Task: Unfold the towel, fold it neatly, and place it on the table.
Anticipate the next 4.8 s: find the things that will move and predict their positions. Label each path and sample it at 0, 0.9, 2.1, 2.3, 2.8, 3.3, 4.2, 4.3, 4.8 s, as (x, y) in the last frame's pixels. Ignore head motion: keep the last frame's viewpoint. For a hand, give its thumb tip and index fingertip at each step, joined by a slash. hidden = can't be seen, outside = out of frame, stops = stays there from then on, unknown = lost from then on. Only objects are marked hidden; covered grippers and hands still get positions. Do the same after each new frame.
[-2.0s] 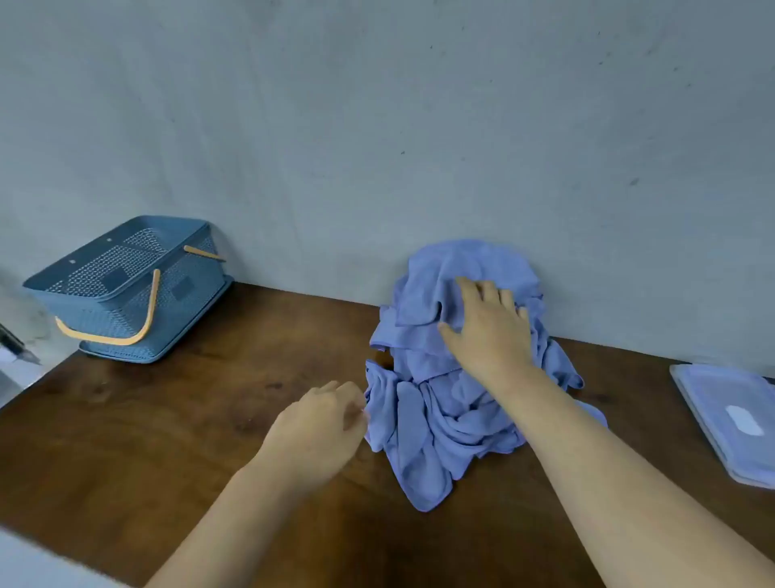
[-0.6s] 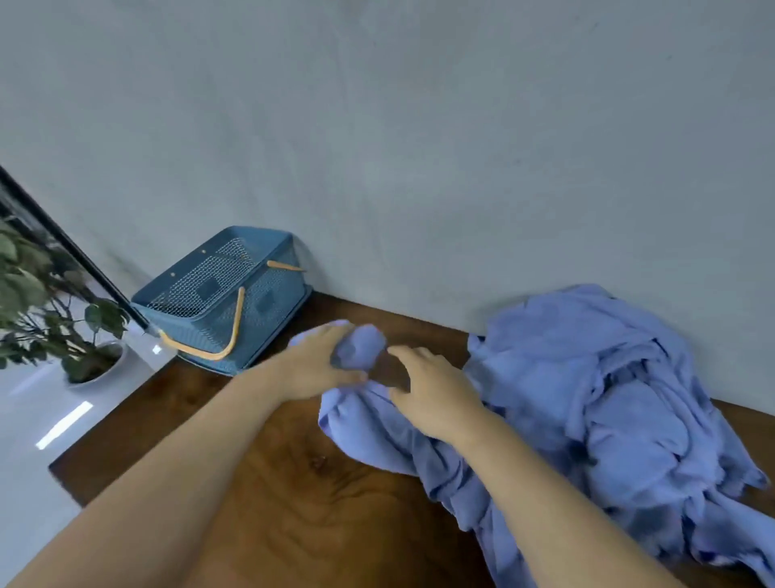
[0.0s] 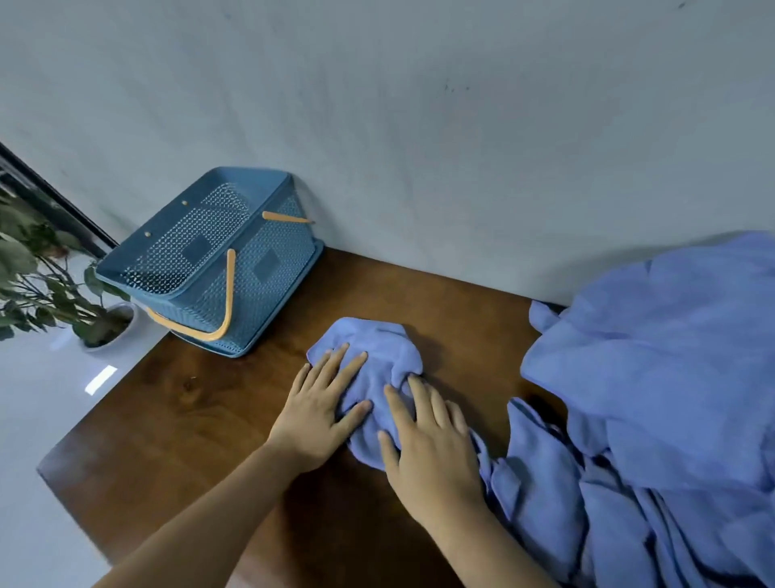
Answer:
blue-purple towel: (385, 394) (369, 409) (339, 494) (332, 503) (356, 456) (343, 441) (361, 433) (361, 432) (361, 420)
left hand: (366, 402)/(359, 354) (329, 399)/(350, 366) (346, 401)/(334, 402) (332, 372)/(327, 384) (312, 330)/(311, 312) (306, 331)/(317, 334) (328, 336)/(324, 344) (329, 348)/(343, 340) (378, 345)/(396, 319)
right hand: (382, 439)/(392, 394) (390, 425)/(385, 405) (385, 437)/(391, 424) (347, 446)/(379, 413) (379, 432)/(398, 402) (366, 364)/(377, 368) (412, 351)/(433, 345) (412, 355)/(417, 357) (416, 360)/(401, 345)

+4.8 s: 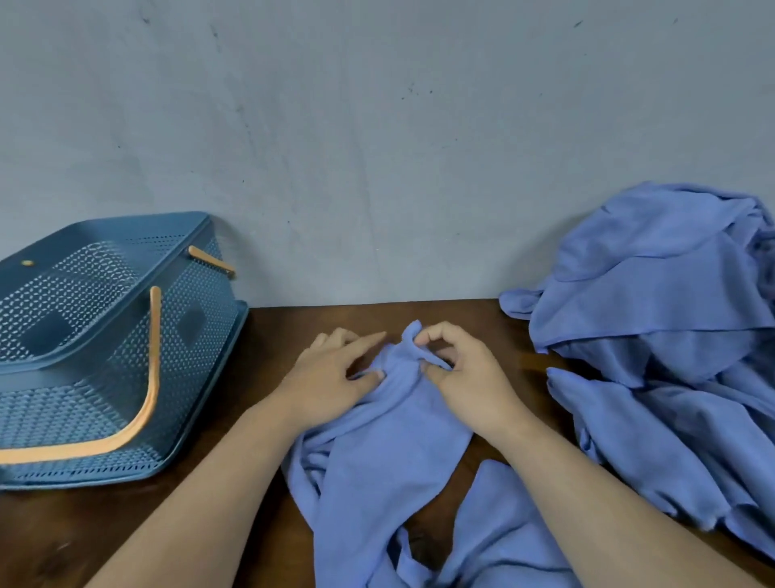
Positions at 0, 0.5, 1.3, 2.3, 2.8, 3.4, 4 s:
blue-purple towel: (387, 473) (386, 473) (408, 468) (421, 459) (396, 475) (414, 481) (419, 484)
left hand: (379, 369)/(387, 336) (355, 359)/(338, 356) (311, 324)/(309, 315) (330, 343)/(334, 338) (346, 527)/(362, 513) (349, 472)/(355, 479) (315, 502)/(331, 528)
right hand: (432, 366)/(417, 349) (422, 367)/(419, 333) (459, 341)/(476, 316) (457, 367)/(447, 333) (444, 542)/(486, 540) (474, 504)/(500, 543) (561, 479)/(522, 478)

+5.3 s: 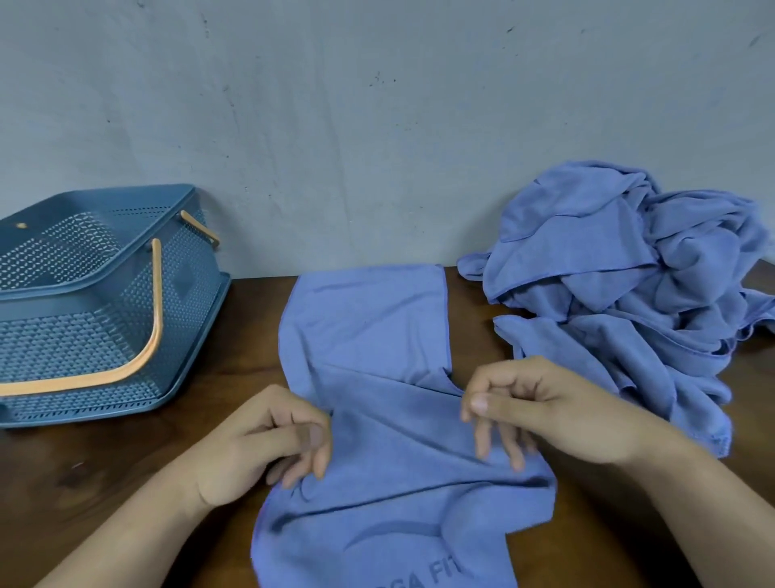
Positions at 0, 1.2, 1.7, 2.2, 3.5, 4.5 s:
blue-purple towel: (394, 430) (393, 428) (390, 432) (386, 449) (390, 490) (396, 472)
left hand: (324, 428)/(319, 467) (303, 361)/(297, 377) (282, 378)/(271, 368) (258, 485)/(283, 466) (233, 585)/(239, 584) (266, 554)/(275, 563)
right hand: (472, 395)/(474, 417) (476, 407)/(445, 368) (488, 394)/(452, 360) (501, 431)/(475, 435) (558, 559)/outside (556, 492)/(550, 525)

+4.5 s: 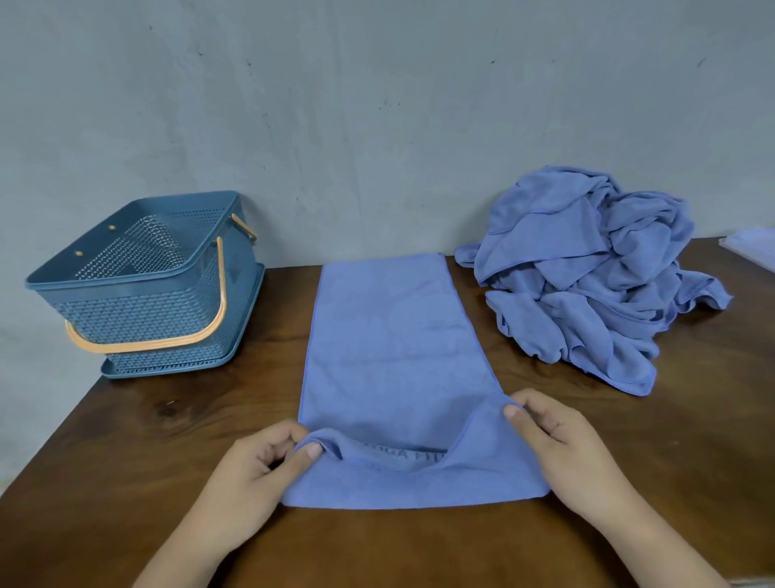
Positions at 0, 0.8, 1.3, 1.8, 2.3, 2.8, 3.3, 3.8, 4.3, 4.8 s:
blue-purple towel: (400, 394) (400, 391) (400, 386) (399, 405) (391, 352) (391, 359) (404, 388) (408, 391) (408, 381) (408, 382)
left hand: (317, 438)/(321, 451) (317, 438)/(324, 419) (282, 411)/(283, 434) (263, 413)/(266, 434) (296, 277)/(296, 292) (379, 311)/(375, 295) (394, 370)/(387, 335) (369, 340)/(362, 308) (357, 330)/(356, 310) (328, 354)/(326, 346)
right hand: (507, 406)/(504, 428) (497, 413)/(501, 420) (526, 379)/(525, 409) (515, 369)/(508, 398) (461, 257)/(457, 271) (400, 314)/(394, 293) (418, 370)/(407, 333) (443, 331)/(439, 303) (442, 333)/(446, 302) (476, 339)/(477, 338)

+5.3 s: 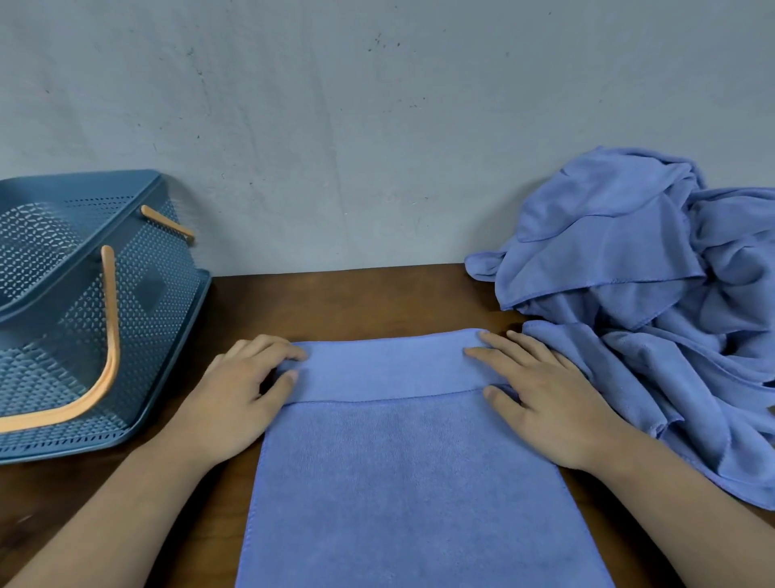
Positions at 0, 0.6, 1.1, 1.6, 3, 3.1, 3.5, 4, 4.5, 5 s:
blue-purple towel: (409, 470) (412, 477) (412, 468) (412, 458) (411, 458) (412, 461) (410, 478) (391, 478) (382, 485) (386, 484)
left hand: (295, 375)/(308, 362) (284, 410)/(287, 407) (289, 384)/(295, 359) (288, 380)/(294, 376) (295, 357)/(303, 333) (292, 356)/(305, 328) (258, 391)/(266, 381) outside outside outside
right hand: (492, 389)/(467, 351) (514, 394)/(514, 390) (499, 375)/(487, 368) (507, 343)/(487, 338) (482, 355)/(477, 328) (481, 354)/(476, 326) (470, 366)/(456, 354) (320, 391)/(305, 357) stops

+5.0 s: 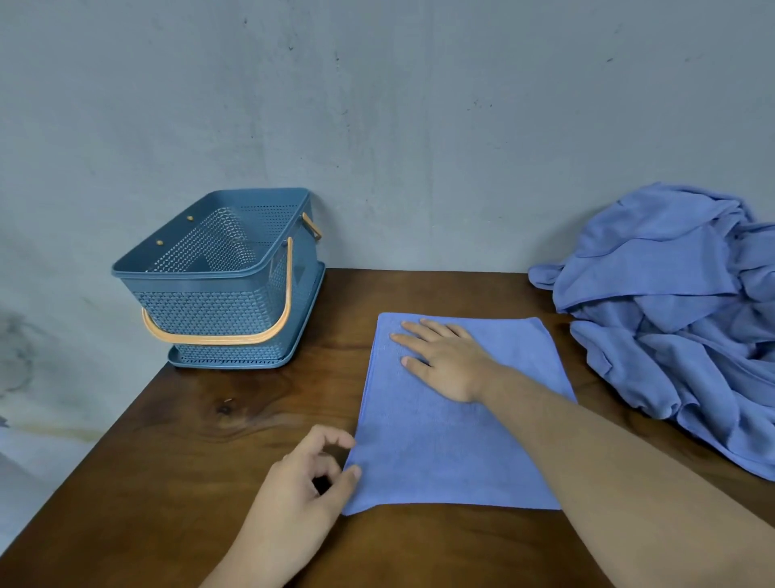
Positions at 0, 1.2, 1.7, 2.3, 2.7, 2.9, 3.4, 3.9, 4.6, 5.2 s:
blue-purple towel: (458, 415) (466, 409) (480, 420) (477, 428) (476, 433) (471, 434) (459, 430) (457, 431) (458, 415) (459, 426)
left hand: (360, 471)/(355, 448) (518, 369)/(526, 338) (529, 371)/(535, 339) (529, 365)/(530, 341) (458, 397)/(452, 365) (454, 399)/(448, 364) (405, 364)/(393, 341) (424, 338)/(402, 310) (464, 451)/(453, 396) (453, 516)/(429, 422)
right hand: (407, 354)/(395, 331) (584, 506)/(582, 474) (619, 478)/(615, 464) (613, 486)/(607, 469) (554, 407)/(542, 382) (519, 371)/(514, 341) (503, 373)/(511, 328) (497, 356)/(510, 321) (504, 455)/(504, 396) (514, 506)/(510, 433)

